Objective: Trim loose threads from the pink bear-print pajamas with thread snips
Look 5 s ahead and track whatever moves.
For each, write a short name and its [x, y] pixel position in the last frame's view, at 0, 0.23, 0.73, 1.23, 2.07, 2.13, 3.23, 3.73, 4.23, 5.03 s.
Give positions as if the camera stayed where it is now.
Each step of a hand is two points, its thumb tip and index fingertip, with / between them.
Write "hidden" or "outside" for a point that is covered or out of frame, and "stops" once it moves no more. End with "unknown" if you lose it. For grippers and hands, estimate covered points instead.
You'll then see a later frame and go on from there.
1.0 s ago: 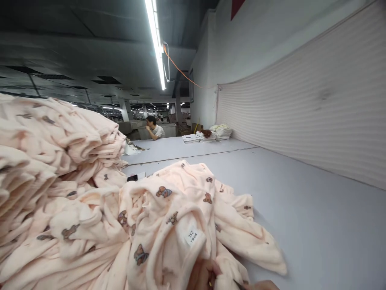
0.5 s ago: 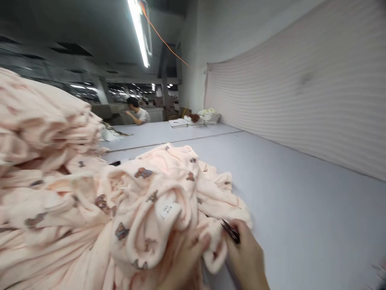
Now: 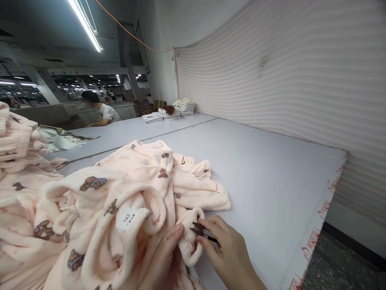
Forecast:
black thread snips: [204, 233] [207, 227] [203, 223] [223, 209] [229, 238] [232, 236] [213, 239] [207, 199] [224, 205] [219, 204]
pink bear-print pajama top: [124, 222] [123, 218] [124, 208] [125, 203] [125, 225] [125, 225] [122, 222] [123, 211] [127, 209] [124, 213]
right hand: [204, 233]/[196, 221] [203, 230]/[196, 219] [205, 225]/[198, 220] [217, 206]/[218, 210] [219, 230]/[218, 233] [222, 233]/[220, 231] [212, 239]/[204, 229] [210, 203]/[205, 194] [214, 208]/[212, 207] [221, 208]/[217, 205]

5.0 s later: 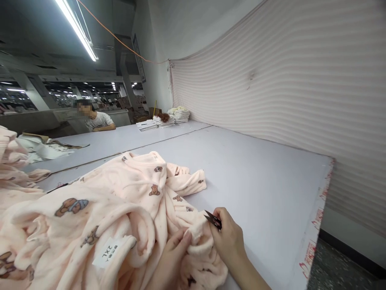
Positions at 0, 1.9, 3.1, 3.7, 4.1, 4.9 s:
black thread snips: [213, 220] [208, 238] [199, 238] [195, 207] [192, 249] outside
pink bear-print pajama top: [106, 238] [97, 240] [111, 221] [94, 247] [109, 281] [133, 268]
left hand: [193, 232]/[201, 232] [192, 241]/[194, 231] [181, 232]/[186, 226] unknown
right hand: [215, 225]/[211, 222] [208, 239]/[202, 229] [200, 242]/[195, 235] [190, 203]/[189, 207] [180, 248]/[180, 240] outside

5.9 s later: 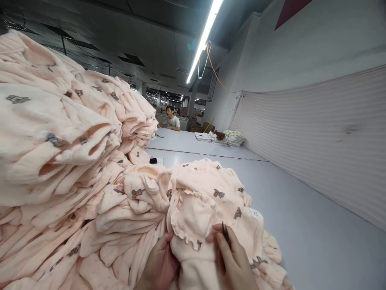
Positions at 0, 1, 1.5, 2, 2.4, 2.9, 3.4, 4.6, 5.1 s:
black thread snips: [226, 235] [273, 231] [272, 250] [282, 245] [263, 249] [260, 245] [262, 248] [268, 237] [266, 221]
pink bear-print pajama top: [208, 230] [206, 217] [203, 219] [208, 223] [209, 223] [205, 222] [206, 223] hidden [200, 202]
right hand: [216, 233]/[210, 229] [259, 226]/[258, 230] [264, 244]/[270, 256] [272, 238]/[272, 243] [262, 250]/[255, 238] [262, 247]/[254, 236] [261, 242]/[252, 238] [257, 229]/[252, 227] [232, 224]/[231, 231]

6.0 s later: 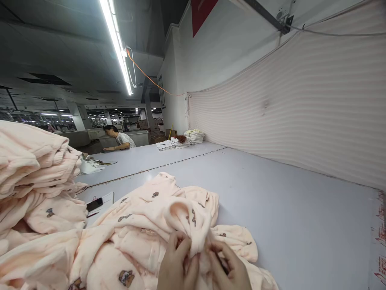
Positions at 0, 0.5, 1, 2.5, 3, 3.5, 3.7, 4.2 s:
black thread snips: [221, 259] [218, 230] [211, 247] [204, 203] [228, 224] [217, 236] [219, 245] [191, 247]
pink bear-print pajama top: [163, 242] [159, 250] [154, 243] [158, 232] [161, 232] [157, 239] [157, 240] [151, 246]
left hand: [195, 250]/[197, 256] [193, 270]/[202, 262] [177, 238]/[181, 233] unknown
right hand: [206, 251]/[205, 250] [205, 232]/[205, 227] [200, 246]/[199, 238] [198, 198]/[196, 193] [217, 218]/[215, 219] [206, 233]/[208, 230] [205, 246]/[207, 244] [191, 251]/[185, 243]

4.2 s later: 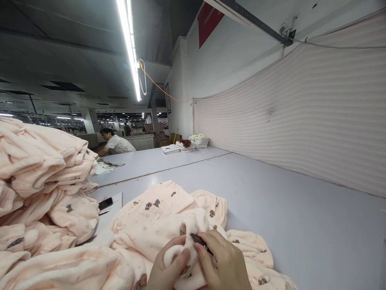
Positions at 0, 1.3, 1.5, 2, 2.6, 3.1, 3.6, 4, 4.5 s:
black thread snips: [201, 242] [182, 219] [183, 228] [201, 196] [217, 218] [209, 208] [211, 222] [212, 232] [219, 234]
pink bear-print pajama top: [166, 238] [152, 242] [161, 239] [164, 232] [167, 231] [172, 228] [171, 227] [171, 231] [171, 236]
left hand: [186, 247]/[187, 239] [159, 233]/[167, 231] [162, 206]/[163, 196] [178, 261]/[187, 256] [192, 232]/[193, 218] [194, 253]/[198, 251] [193, 229]/[198, 226] [192, 239]/[197, 241] [192, 238]/[199, 237]
right hand: [201, 244]/[195, 238] [179, 215]/[177, 218] [182, 229]/[179, 232] [192, 196]/[194, 190] [206, 215]/[204, 218] [202, 206]/[204, 208] [204, 221]/[203, 220] [207, 233]/[203, 229] [211, 233]/[208, 230]

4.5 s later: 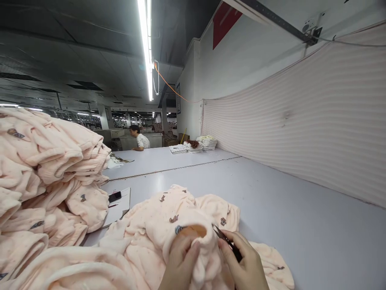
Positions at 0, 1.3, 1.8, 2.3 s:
black thread snips: [227, 242] hidden [197, 213] hidden
pink bear-print pajama top: [178, 238] [168, 244] [172, 231] [195, 234]
left hand: [199, 243]/[205, 242] [170, 204]/[169, 195] [186, 256]/[196, 260] [197, 231]/[199, 219]

